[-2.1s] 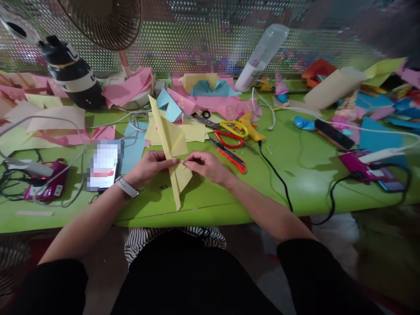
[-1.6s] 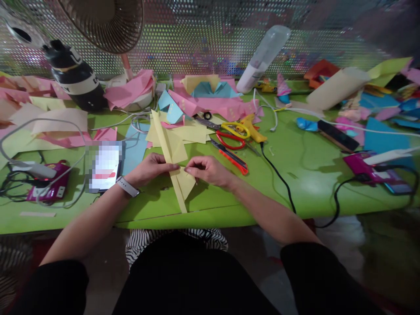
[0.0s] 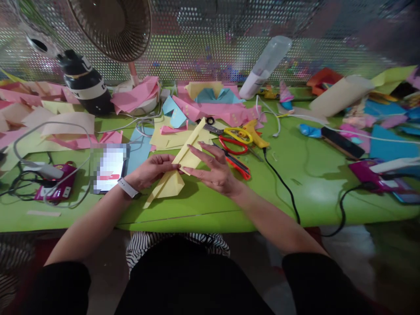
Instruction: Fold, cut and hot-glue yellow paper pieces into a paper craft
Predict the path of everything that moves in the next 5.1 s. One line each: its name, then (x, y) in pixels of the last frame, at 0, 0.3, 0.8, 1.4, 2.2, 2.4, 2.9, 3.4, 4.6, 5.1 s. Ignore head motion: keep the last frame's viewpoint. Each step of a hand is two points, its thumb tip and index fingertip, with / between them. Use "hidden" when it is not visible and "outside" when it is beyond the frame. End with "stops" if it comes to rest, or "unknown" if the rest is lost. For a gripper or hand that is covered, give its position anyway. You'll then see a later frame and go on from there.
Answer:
left hand: (180, 167)/(181, 166) (182, 169)/(184, 170) (182, 168)/(190, 165) (185, 171)/(189, 169) (188, 172)/(190, 170) (188, 171)/(189, 167) (187, 169)/(189, 164) stops
right hand: (191, 172)/(182, 172) (188, 167)/(189, 168) (191, 161)/(192, 163) (190, 160)/(194, 164) (191, 162)/(194, 165) (191, 161)/(193, 164) (191, 160)/(193, 161) (191, 159)/(195, 159) (187, 162)/(193, 147) (196, 152)/(197, 165)

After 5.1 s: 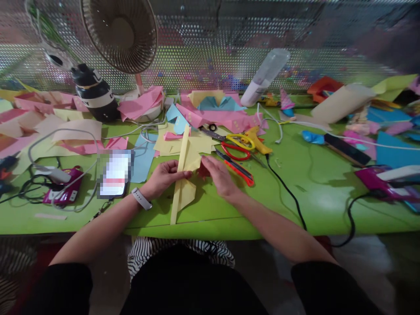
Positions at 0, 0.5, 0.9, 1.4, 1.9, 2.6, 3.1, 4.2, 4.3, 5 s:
right hand: (199, 157)/(200, 170) (194, 165)/(198, 169) (193, 167)/(195, 171) (194, 166)/(196, 172) (190, 170)/(195, 172) stops

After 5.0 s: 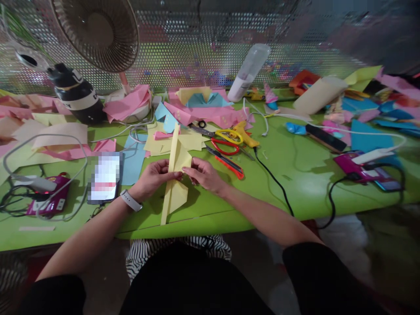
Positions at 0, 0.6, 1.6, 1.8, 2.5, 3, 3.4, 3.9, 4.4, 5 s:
folded yellow paper craft: (176, 175) (176, 174) (177, 175) (176, 175) (176, 175) (177, 174) (178, 172) (177, 170) (177, 180) (178, 184)
left hand: (181, 178)/(181, 166) (182, 178)/(182, 168) (181, 180)/(182, 166) (181, 178)/(182, 165) (180, 176)/(180, 165) (180, 176)/(181, 164) (178, 170)/(180, 165) (176, 167)/(181, 160) (178, 178)/(181, 170) (175, 184)/(178, 183)
right hand: (182, 171)/(187, 173) (182, 172)/(185, 175) (181, 173)/(187, 178) (181, 175)/(186, 178) (181, 175)/(186, 177) (182, 172)/(187, 177) (186, 167)/(191, 173) (186, 164)/(189, 169) (185, 183)/(188, 181) (183, 182)/(187, 181)

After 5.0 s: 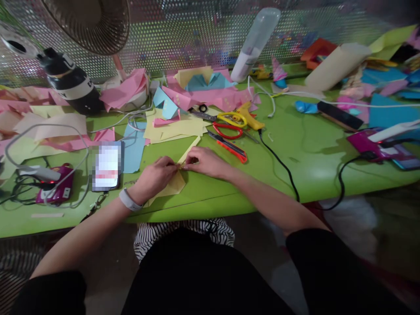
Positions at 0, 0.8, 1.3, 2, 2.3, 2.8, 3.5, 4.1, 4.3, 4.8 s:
left hand: (175, 171)/(178, 169) (172, 177)/(176, 173) (171, 178)/(178, 174) (170, 175)/(179, 170) (166, 172)/(178, 167) (169, 172)/(181, 168) (167, 171)/(181, 170) (179, 164)/(173, 166) (182, 167)/(175, 169) (181, 169)/(175, 168)
right hand: (184, 168)/(187, 167) (183, 167)/(188, 167) (184, 166)/(188, 167) (185, 164)/(186, 164) (185, 164)/(186, 164) (186, 163)/(186, 163) (185, 183)/(180, 165) (189, 186)/(186, 164) stops

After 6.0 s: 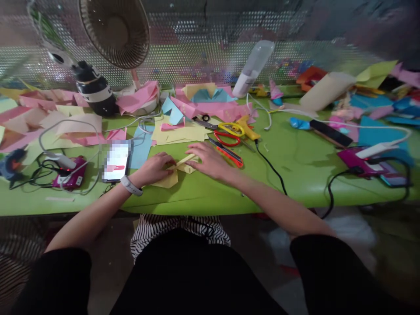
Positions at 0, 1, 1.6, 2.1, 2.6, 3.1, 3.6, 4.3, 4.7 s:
folded yellow paper craft: (176, 170) (164, 144) (171, 151) (173, 158) (182, 164) (178, 171) (177, 170) (186, 169) (182, 170)
left hand: (171, 170)/(176, 166) (165, 140)/(168, 143) (171, 140)/(172, 151) (176, 147)/(171, 157) (183, 167)/(176, 166) (191, 186)/(185, 164) (190, 191)/(182, 165) (187, 187)/(194, 167) (185, 187)/(187, 164)
right hand: (185, 162)/(183, 155) (178, 151)/(181, 152) (171, 161)/(178, 165) (175, 155)/(181, 164) (194, 157)/(198, 159) (195, 187)/(189, 188) (181, 188)/(177, 168) (190, 195)/(188, 171) (185, 195)/(184, 172)

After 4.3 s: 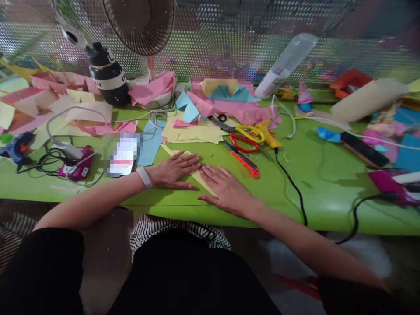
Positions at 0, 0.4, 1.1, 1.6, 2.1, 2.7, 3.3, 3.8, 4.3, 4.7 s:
left hand: (196, 191)/(205, 169) (193, 190)/(198, 166) (191, 197)/(201, 167) (195, 199)/(202, 169) (196, 201)/(197, 172) (196, 202)/(198, 172) unknown
right hand: (198, 199)/(197, 172) (193, 200)/(193, 174) (196, 197)/(194, 171) (200, 190)/(194, 174) (191, 167)/(197, 165) (191, 170)/(197, 164) (190, 175)/(197, 164) (189, 176)/(197, 164) (188, 175)/(196, 162) (197, 188)/(189, 158)

